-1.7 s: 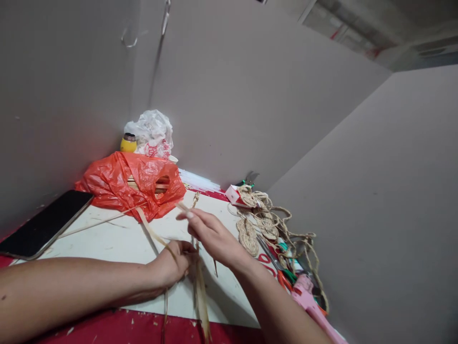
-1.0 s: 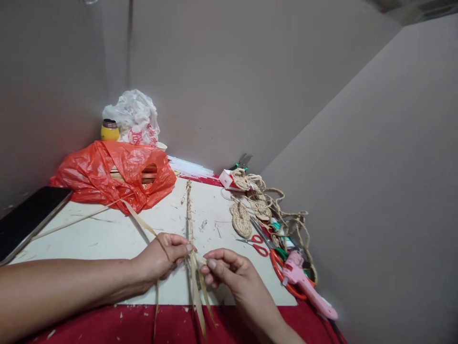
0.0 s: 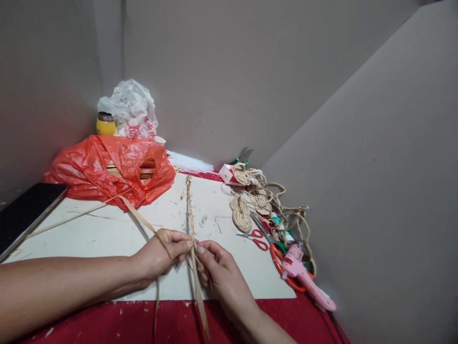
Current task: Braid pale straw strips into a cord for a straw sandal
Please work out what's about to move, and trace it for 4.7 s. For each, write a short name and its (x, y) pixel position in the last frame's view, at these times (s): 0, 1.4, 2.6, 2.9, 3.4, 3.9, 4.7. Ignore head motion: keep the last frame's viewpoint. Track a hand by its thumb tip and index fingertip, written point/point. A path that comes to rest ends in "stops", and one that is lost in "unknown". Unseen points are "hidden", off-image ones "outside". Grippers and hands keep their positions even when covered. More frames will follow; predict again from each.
left hand: (200, 241)/(195, 255) (198, 249)/(195, 252) (192, 251)/(191, 249) (190, 253)/(195, 253) (191, 266)/(197, 246) (194, 252)/(195, 256) (199, 255)/(192, 267)
right hand: (198, 244)/(198, 256) (184, 265)/(185, 278) (192, 248)/(193, 263) (189, 250)/(191, 266) (190, 251)/(198, 269) (193, 253)/(193, 266) (188, 257)/(196, 276)

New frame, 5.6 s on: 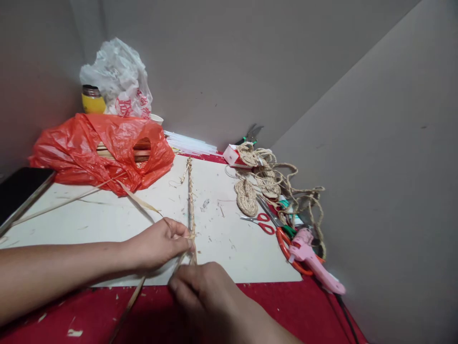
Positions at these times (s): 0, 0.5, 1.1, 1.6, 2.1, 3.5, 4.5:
left hand: (198, 245)/(192, 253) (200, 243)/(195, 255) (187, 255)/(178, 265) (191, 265)/(185, 260) (193, 243)/(195, 250) (197, 248)/(191, 261) (192, 250)/(186, 263)
right hand: (179, 288)/(190, 309) (194, 235)/(193, 258) (190, 240)/(203, 265) (192, 242)/(204, 256) (192, 246)/(192, 259) (193, 248)/(196, 263) (195, 272)/(202, 289)

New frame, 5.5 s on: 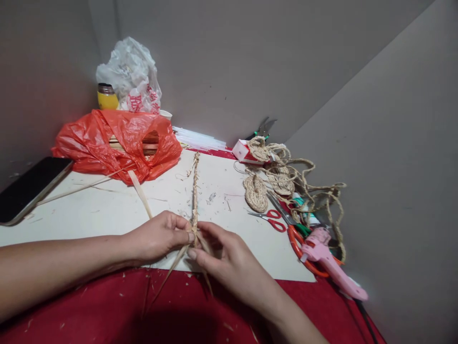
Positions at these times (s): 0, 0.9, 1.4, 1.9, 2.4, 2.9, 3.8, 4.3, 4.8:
left hand: (200, 241)/(199, 249) (196, 241)/(194, 252) (196, 243)/(197, 255) (196, 253)/(199, 251) (191, 235)/(193, 243) (189, 237)/(183, 249) (187, 234)/(183, 248) (194, 231)/(187, 246) (200, 232)/(184, 246)
right hand: (197, 246)/(193, 231) (193, 238)/(196, 256) (190, 237)/(195, 254) (186, 234)/(196, 256) (189, 234)/(190, 247) (188, 236)/(198, 256) (205, 226)/(203, 244) (218, 240)/(221, 240) (195, 243)/(203, 239)

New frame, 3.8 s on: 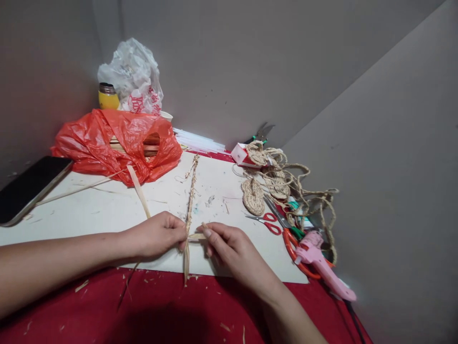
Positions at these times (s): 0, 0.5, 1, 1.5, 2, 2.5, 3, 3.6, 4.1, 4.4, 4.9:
left hand: (187, 237)/(183, 251) (195, 234)/(187, 248) (201, 235)/(185, 249) (203, 234)/(186, 249) (203, 232)/(190, 249) (201, 233)/(191, 248) (198, 234)/(187, 248) (198, 236)/(188, 239) (203, 232)/(190, 238) (201, 234)/(192, 241) (197, 236)/(193, 247)
right hand: (205, 230)/(203, 247) (219, 244)/(222, 244) (196, 247)/(203, 242) (196, 242)/(198, 245) (220, 224)/(208, 237) (199, 239)/(203, 241) (194, 242)/(195, 238) (195, 237)/(200, 247) (201, 231)/(201, 242) (196, 242)/(202, 259) (197, 239)/(199, 255)

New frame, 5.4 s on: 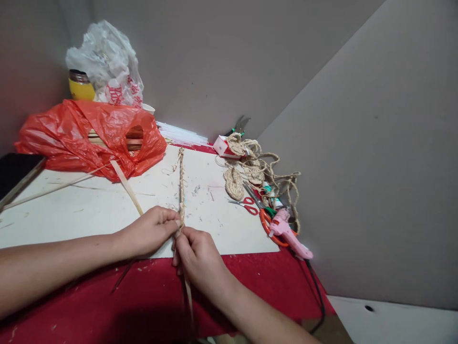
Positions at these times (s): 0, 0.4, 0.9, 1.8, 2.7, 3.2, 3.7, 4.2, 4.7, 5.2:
left hand: (186, 225)/(184, 239) (185, 222)/(181, 230) (186, 223)/(181, 225) (178, 224)/(175, 237) (178, 246)/(185, 231) (181, 227)/(180, 227) (181, 240)/(178, 227) (183, 234)/(178, 229) (183, 231)/(181, 238) (185, 231)/(180, 237)
right hand: (179, 233)/(175, 252) (172, 236)/(174, 248) (178, 220)/(177, 234) (179, 222)/(180, 236) (173, 225)/(181, 242) (178, 227)/(188, 236) (178, 227)/(183, 240) (181, 225)/(184, 239) stops

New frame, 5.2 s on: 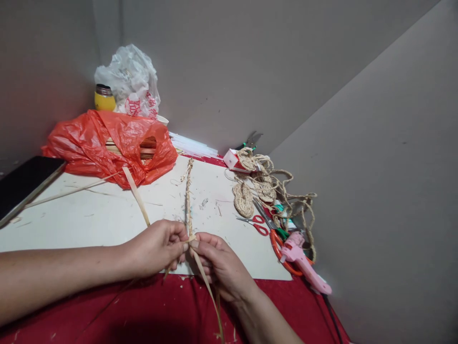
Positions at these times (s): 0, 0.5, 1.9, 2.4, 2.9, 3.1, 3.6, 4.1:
braided pale straw cord: (190, 223) (192, 223) (188, 230) (188, 229) (186, 227) (186, 229) (185, 233) (188, 232)
left hand: (191, 247)/(186, 252) (194, 238)/(187, 248) (189, 246)/(185, 255) (196, 247)/(186, 250) (189, 251)/(184, 257) (185, 257)/(182, 264) (179, 273)/(186, 267) (184, 248)/(186, 254)
right hand: (190, 241)/(193, 255) (191, 239)/(192, 259) (182, 252)/(177, 271) (205, 256)/(201, 259) (184, 243)/(191, 266) (183, 242)/(186, 264) (178, 251)/(186, 272) (183, 254)/(181, 262)

